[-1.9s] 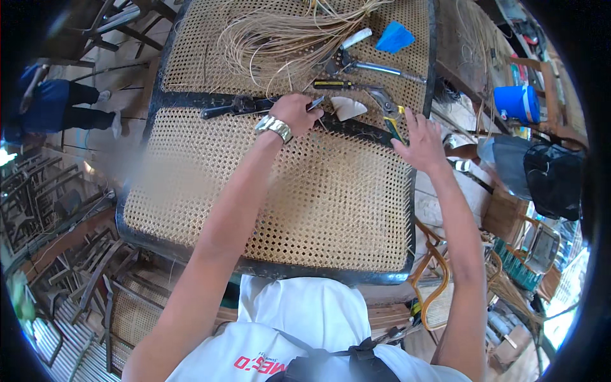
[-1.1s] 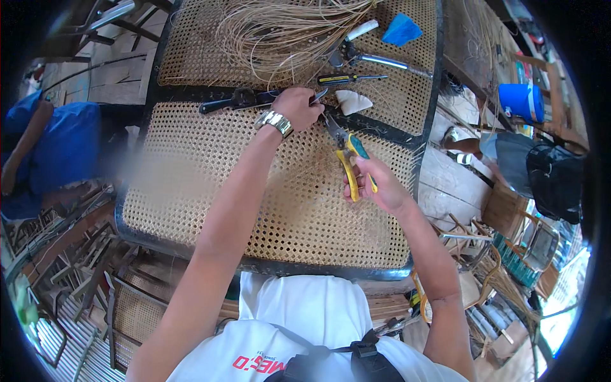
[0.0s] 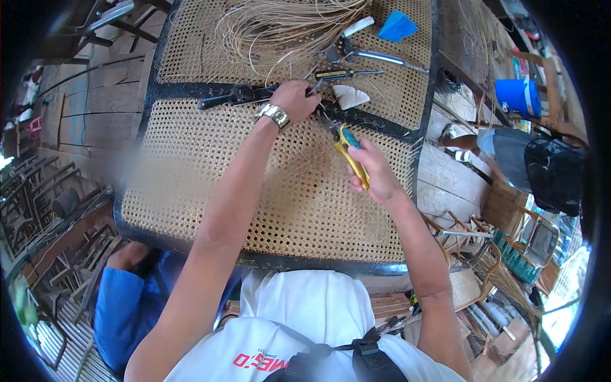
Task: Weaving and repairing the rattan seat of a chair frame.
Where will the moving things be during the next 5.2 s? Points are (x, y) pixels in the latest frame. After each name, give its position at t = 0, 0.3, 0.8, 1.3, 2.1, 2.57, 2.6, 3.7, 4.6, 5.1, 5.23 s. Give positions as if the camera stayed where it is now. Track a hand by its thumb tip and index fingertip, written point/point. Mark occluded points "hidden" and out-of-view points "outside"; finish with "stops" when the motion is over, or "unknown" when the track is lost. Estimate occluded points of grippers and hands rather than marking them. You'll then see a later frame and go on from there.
yellow and green handled pruning shears: (343, 139) (396, 80) (380, 82) (380, 82) (380, 82) (380, 82) (380, 82) (378, 79) (452, 243) (415, 290) (416, 293)
small dark-handled knife: (313, 89) (288, 75) (323, 113) (326, 102) hidden hidden hidden (340, 144) (389, 259) (433, 236) hidden
short rattan strand: hidden hidden hidden hidden hidden hidden hidden hidden (414, 242) (406, 236) (401, 236)
left hand: (322, 97)/(306, 99) (284, 78)/(277, 74) (319, 117)/(324, 110) (324, 115)/(315, 117) (207, 150)/(205, 155) (176, 183)/(168, 186) (177, 183)/(169, 187) (328, 151)/(328, 139) (382, 260)/(385, 250) (434, 235)/(427, 227) (411, 248)/(411, 239)
right hand: (352, 153)/(344, 149) (385, 104)/(412, 81) (333, 134)/(339, 119) (331, 125)/(332, 123) (334, 119)/(340, 113) (333, 118)/(344, 122) (331, 118)/(345, 123) (371, 103)/(390, 94) (454, 252)/(450, 235) (411, 304)/(400, 282) (411, 302)/(402, 286)

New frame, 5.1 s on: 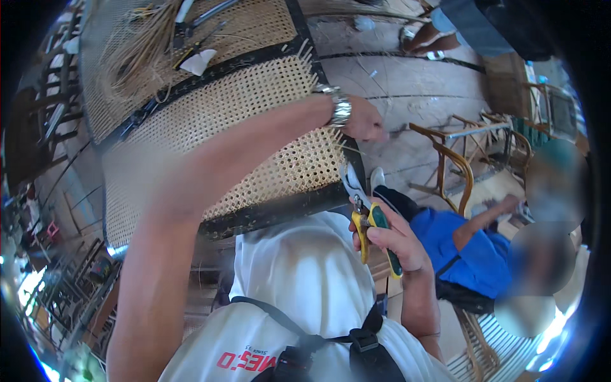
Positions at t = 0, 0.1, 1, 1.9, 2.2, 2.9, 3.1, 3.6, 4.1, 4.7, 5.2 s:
yellow and green handled pruning shears: (365, 210) (370, 213) (367, 189) (237, 77) stops
short rattan strand: (353, 149) (356, 153) (357, 152) hidden hidden (344, 141) (346, 140) (331, 120) (355, 141) (335, 139) (350, 161)
left hand: (389, 131)/(380, 128) (373, 161)/(375, 151) (385, 182)/(393, 175) (266, 115)/(266, 112) (335, 122)/(334, 112) (331, 130)/(328, 126) (326, 128)/(323, 120) (331, 124)/(330, 111) (336, 137)/(331, 126) (331, 140)/(337, 131) (337, 139)/(336, 132)
right hand: (373, 233)/(355, 207) (374, 229)/(362, 211) (362, 192)/(363, 188) (259, 182)/(269, 111) (417, 184)/(420, 178) (351, 147)/(351, 135) (342, 146)/(344, 131) (339, 138)/(342, 133) (357, 145)/(358, 139) (354, 151)/(353, 143) (354, 157)/(352, 149)

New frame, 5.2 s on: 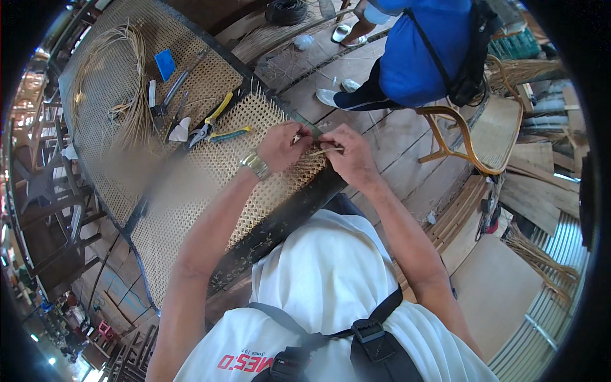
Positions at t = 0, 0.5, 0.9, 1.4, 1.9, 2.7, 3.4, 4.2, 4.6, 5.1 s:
small dark-handled knife: hidden hidden hidden (325, 150) (287, 119) (307, 123) (320, 138) (338, 160) (325, 140) (324, 141)
short rattan strand: (325, 151) hidden hidden hidden hidden (331, 124) (319, 137) (322, 153) (324, 165) (324, 165)
left hand: (307, 141)/(306, 136) (308, 141)/(305, 135) (306, 145)/(304, 140) (306, 150)/(308, 145) (302, 135)/(305, 130) (312, 145)/(309, 141) (308, 140)/(306, 137) (309, 149)/(308, 136) (300, 151)/(303, 139) (300, 149)/(301, 140)
right hand: (327, 147)/(322, 141) (316, 174)/(318, 151) (315, 176)/(316, 152) (316, 177)/(316, 152) (330, 149)/(332, 148) (325, 146)/(333, 147) (316, 141)/(322, 132) (337, 156)/(326, 159) (337, 143)/(333, 136) (334, 144)/(336, 140)

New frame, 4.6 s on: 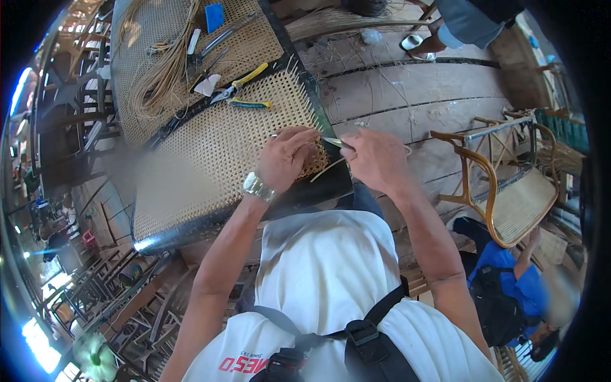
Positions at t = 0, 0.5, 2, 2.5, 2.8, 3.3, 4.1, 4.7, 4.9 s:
yellow and green handled pruning shears: (232, 94) (232, 94) (232, 94) (232, 94) (232, 94) (232, 94) (185, 107) (158, 128) (150, 134)
small dark-handled knife: (339, 144) (337, 144) (397, 135) (331, 138) (228, 151) (172, 72) hidden hidden (260, 162)
short rattan strand: (327, 169) (327, 169) hidden (344, 183) hidden hidden hidden hidden hidden
long rattan strand: hidden hidden hidden hidden hidden hidden (168, 100) (173, 108) (276, 175)
left hand: (309, 146)/(317, 135) (311, 143)/(316, 134) (317, 140)/(310, 138) (337, 138)/(349, 144) (210, 130)/(223, 133) (168, 66)/(168, 69) (192, 119)/(195, 111) (192, 129)/(187, 115) (276, 182)/(285, 171)
right hand: (349, 151)/(349, 142) (345, 152)/(349, 148) (400, 141)/(400, 131) (343, 156)/(340, 139) (385, 130)/(385, 127) (408, 168)/(408, 170) (341, 145)/(349, 148) (327, 147)/(338, 144) (303, 146)/(317, 134)

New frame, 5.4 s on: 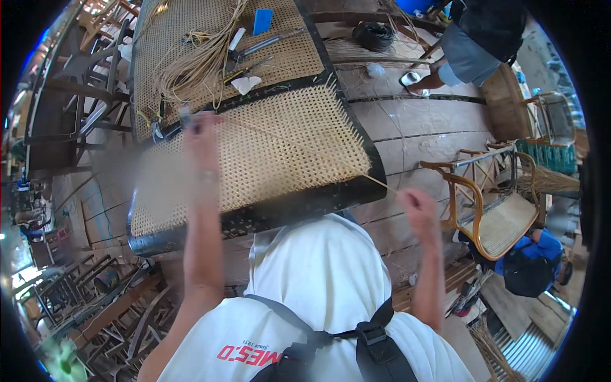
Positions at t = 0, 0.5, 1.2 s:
small dark-handled knife: (188, 119) (312, 154) (344, 188)
long rattan strand: (368, 177) (358, 192) (353, 185)
left hand: (209, 114)/(212, 116) (329, 163)/(327, 163) (345, 185)/(345, 181)
right hand: (401, 194)/(401, 198) (440, 172)/(445, 165) (358, 194)/(355, 189)

